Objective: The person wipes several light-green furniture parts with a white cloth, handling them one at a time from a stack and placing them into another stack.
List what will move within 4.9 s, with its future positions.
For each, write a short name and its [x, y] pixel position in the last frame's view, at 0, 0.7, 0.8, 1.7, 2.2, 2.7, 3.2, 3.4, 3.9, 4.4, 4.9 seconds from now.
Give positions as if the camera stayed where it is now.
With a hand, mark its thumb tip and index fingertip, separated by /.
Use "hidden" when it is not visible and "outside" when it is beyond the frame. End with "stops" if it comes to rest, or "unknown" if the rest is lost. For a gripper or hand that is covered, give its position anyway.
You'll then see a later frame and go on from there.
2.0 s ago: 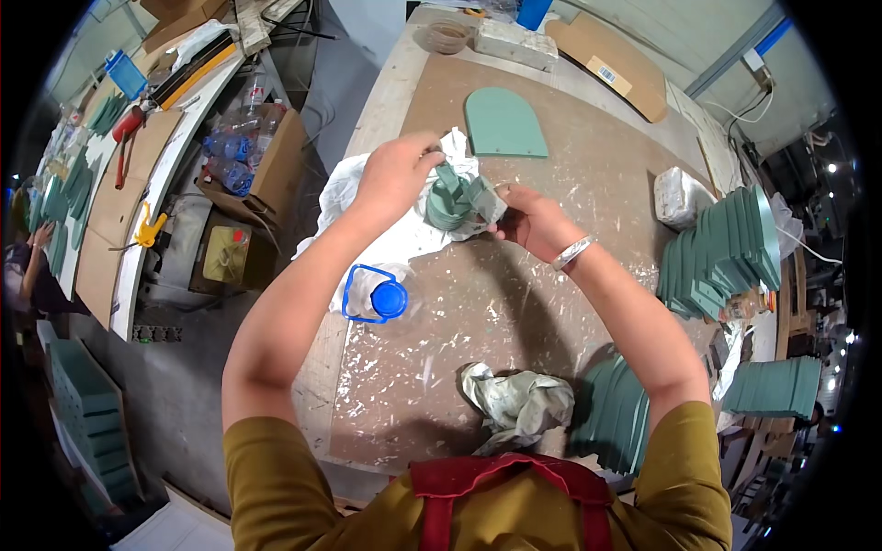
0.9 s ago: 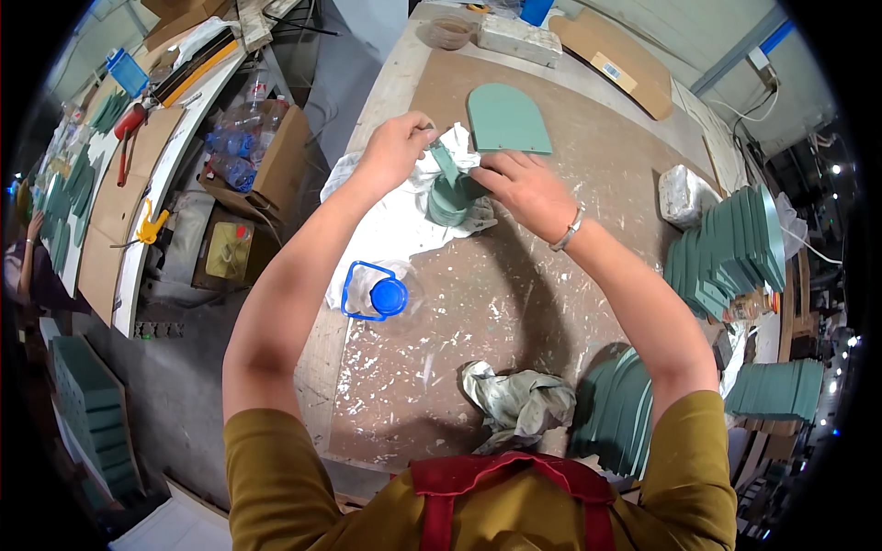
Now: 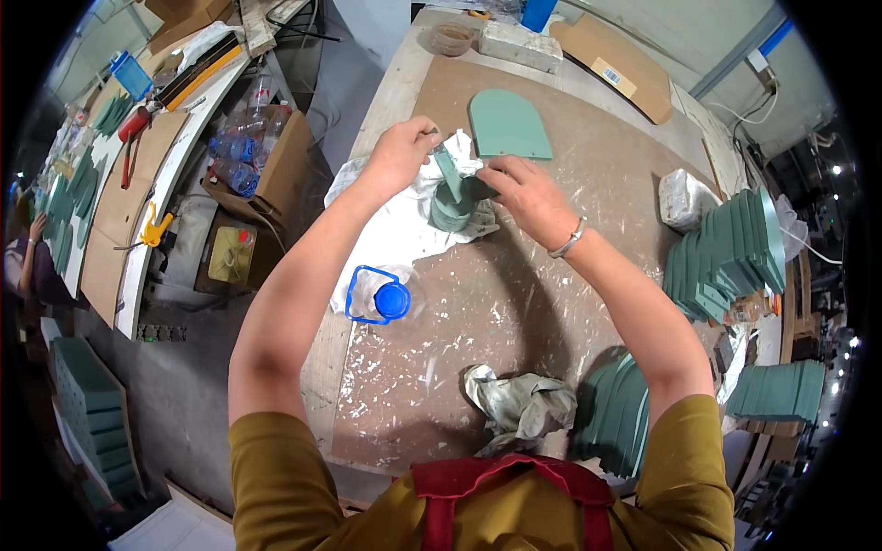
green-stained gray sponge block: [477, 187] [474, 197] [471, 201] [674, 276] [711, 360] [691, 369] [656, 446] [637, 457] [637, 445] [653, 404] [660, 374]
light-green arched panel: hidden hidden hidden [676, 433] [672, 422] [663, 410] stops
left hand: [439, 138]/[434, 143] [442, 161]/[436, 158] [443, 160]/[438, 157] [549, 245]/[559, 228] [645, 489]/[670, 470] [641, 461]/[664, 443] [649, 461]/[670, 442] [651, 460]/[670, 442] [649, 459]/[670, 443] [661, 453]/[679, 425] [650, 446]/[665, 420]
right hand: [499, 198]/[480, 177] [484, 206]/[482, 178] [486, 224]/[478, 193] [697, 274]/[663, 271] [728, 359]/[705, 356] [705, 364]/[686, 367] [666, 447]/[659, 428] [648, 461]/[634, 445] [646, 451]/[636, 434] [658, 409]/[658, 389] [661, 384]/[667, 365]

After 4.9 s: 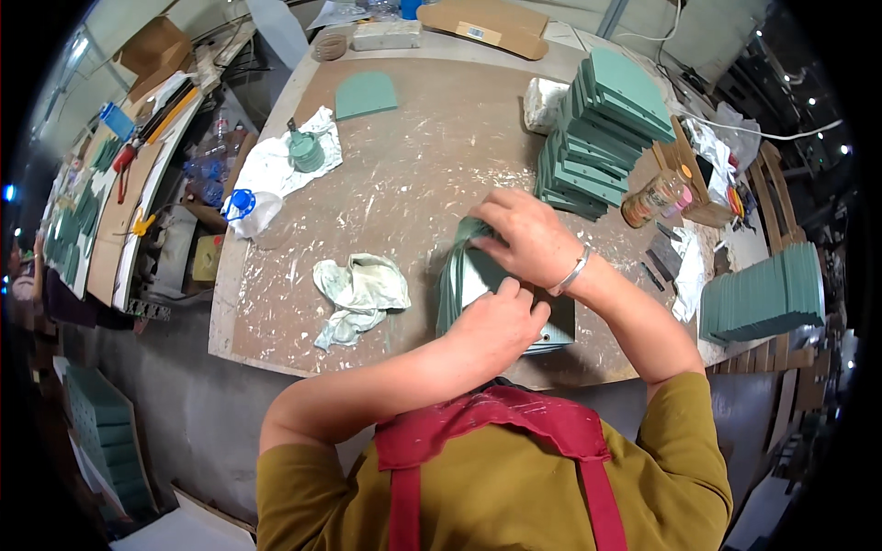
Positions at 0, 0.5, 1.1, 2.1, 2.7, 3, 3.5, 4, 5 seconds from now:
green-stained gray sponge block: [473, 230] [517, 203] [566, 232] [573, 254] [597, 296] [568, 235] [582, 365] [493, 354] [619, 341]
left hand: [524, 339]/[533, 302] [531, 332]/[537, 300] [529, 339]/[542, 298] [513, 312]/[523, 295] [505, 298]/[527, 291] [499, 299]/[520, 290] [493, 283]/[516, 272] [499, 292]/[530, 264] [456, 261]/[483, 223]
right hand: [481, 242]/[478, 219] [519, 211]/[531, 195] [564, 237]/[586, 235] [577, 269]/[582, 242] [599, 316]/[603, 285] [572, 249]/[572, 220] [583, 386]/[585, 360] [483, 369]/[512, 350] [611, 354]/[634, 342]

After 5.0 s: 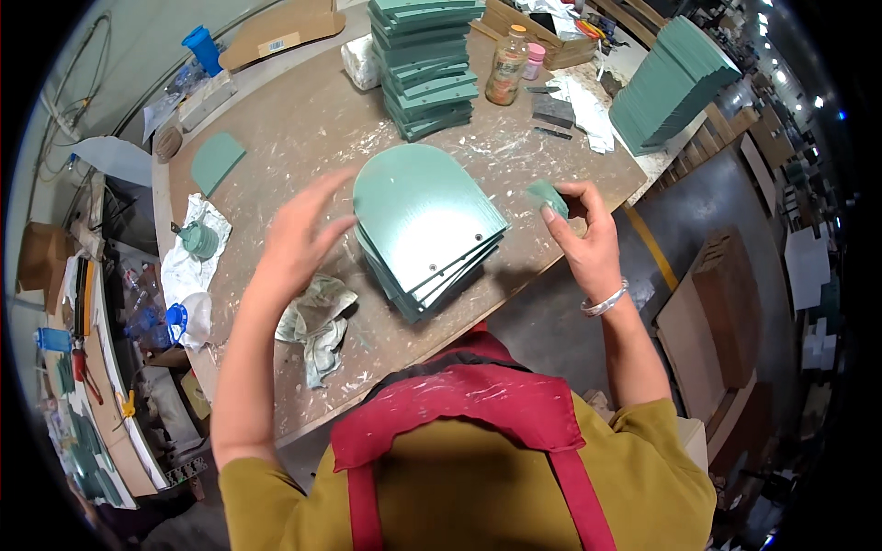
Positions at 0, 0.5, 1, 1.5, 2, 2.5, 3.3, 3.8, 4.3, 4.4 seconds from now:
green-stained gray sponge block: [547, 197] [452, 159] [440, 182] [448, 181] [425, 218] [410, 236] [411, 245] [406, 248] stops
crumpled stained white cloth: [317, 321] [350, 272] [402, 249] [357, 212] [385, 162] [373, 140] [393, 136] [458, 154] [471, 141] [498, 216]
left hand: [358, 232]/[358, 186] [352, 298]/[340, 257] [385, 276]/[388, 244] [347, 237]/[341, 208] [360, 197]/[368, 162] [363, 144]/[365, 131] [384, 154]/[375, 138] [458, 165]/[452, 143] [478, 149]/[472, 142] [492, 225]/[497, 202]
right hand: [549, 213]/[562, 189] [466, 159]/[453, 160] [452, 178]/[442, 176] [464, 174]/[450, 170] [440, 214]/[424, 209] [422, 242]/[414, 230] [420, 254]/[413, 239] [407, 254]/[407, 241] [404, 259]/[411, 241] [403, 263]/[410, 244]

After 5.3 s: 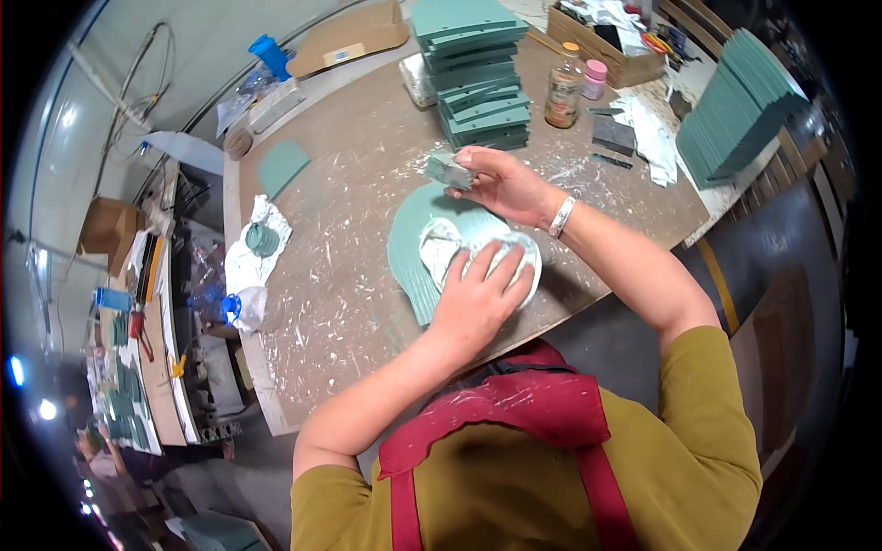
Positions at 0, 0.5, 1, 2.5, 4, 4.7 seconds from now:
green-stained gray sponge block: [449, 171] [454, 160] [474, 153] [405, 261] [405, 288] [404, 206]
crumpled stained white cloth: [475, 258] [364, 318] [364, 331] stops
light-green arched panel: [452, 245] [452, 245] [451, 253] [465, 17] stops
light-green arched panel: hidden hidden hidden [463, 264] [464, 243] [464, 243]
left hand: [504, 300]/[526, 269] [367, 321]/[351, 310] [421, 315]/[417, 329] [525, 285]/[526, 251] [518, 289]/[497, 250] [516, 285]/[493, 244]
right hand: [464, 157]/[455, 165] [472, 145]/[449, 156] [490, 140]/[470, 154] [418, 274]/[402, 263] [421, 279]/[404, 269] [419, 212]/[404, 196]

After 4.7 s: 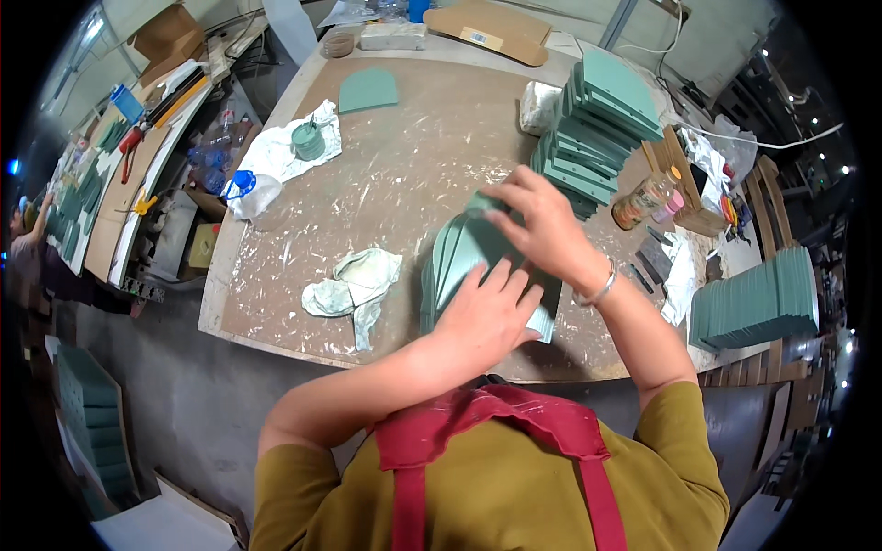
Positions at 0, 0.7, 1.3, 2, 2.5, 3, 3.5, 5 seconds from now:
green-stained gray sponge block: [485, 205] [513, 195] [542, 213] [555, 221] [564, 249] [553, 342] [580, 349] [576, 370]
left hand: [530, 332]/[534, 287] [524, 335]/[528, 287] [519, 340]/[523, 292] [512, 324]/[526, 282] [510, 325]/[526, 283] [509, 319]/[525, 282] [501, 293]/[536, 261] [508, 296]/[539, 264]
right hand: [494, 219]/[490, 197] [518, 207]/[524, 196] [540, 215]/[557, 210] [562, 230]/[560, 209] [574, 267]/[574, 236] [560, 361]/[564, 329] [591, 361]/[570, 348] [587, 379]/[581, 364]

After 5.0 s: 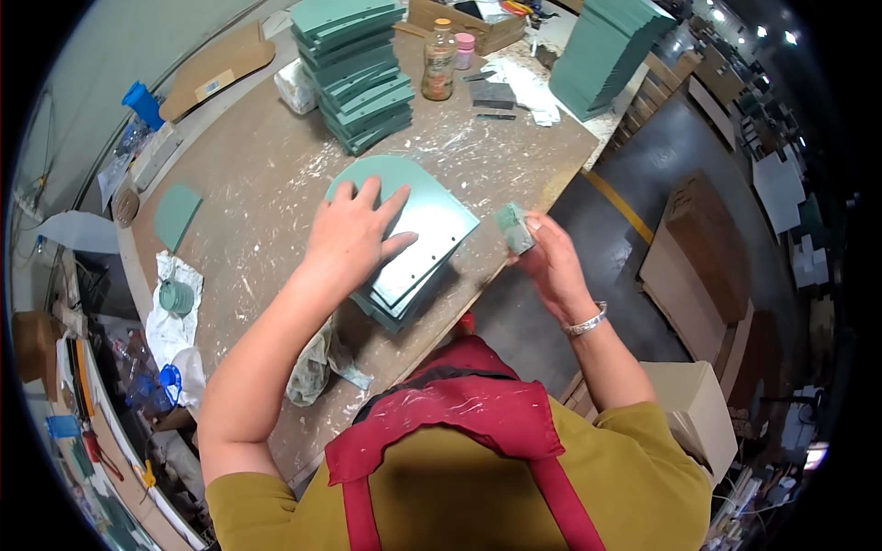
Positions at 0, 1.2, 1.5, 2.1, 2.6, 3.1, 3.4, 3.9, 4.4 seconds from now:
green-stained gray sponge block: [514, 229] [382, 121] [411, 194] [409, 203] [406, 226] [405, 237] [397, 245] [390, 245] [399, 193]
crumpled stained white cloth: [320, 364] [320, 364] [328, 351] [342, 271] [329, 227] [357, 181] [368, 176] [316, 187] [310, 305]
left hand: [406, 237]/[402, 191] [367, 280]/[360, 247] [331, 343]/[318, 326] [346, 277]/[330, 241] [326, 215]/[316, 208] [406, 174]/[393, 163] [438, 184]/[420, 175] [310, 177]/[301, 178] [294, 276]/[269, 248]
right hand: [528, 226]/[512, 221] [381, 132]/[378, 125] [425, 177]/[403, 176] [418, 195]/[402, 194] [413, 230]/[401, 223] [405, 248]/[394, 221] [405, 265]/[390, 213] [402, 266]/[382, 204] [414, 209]/[395, 176]

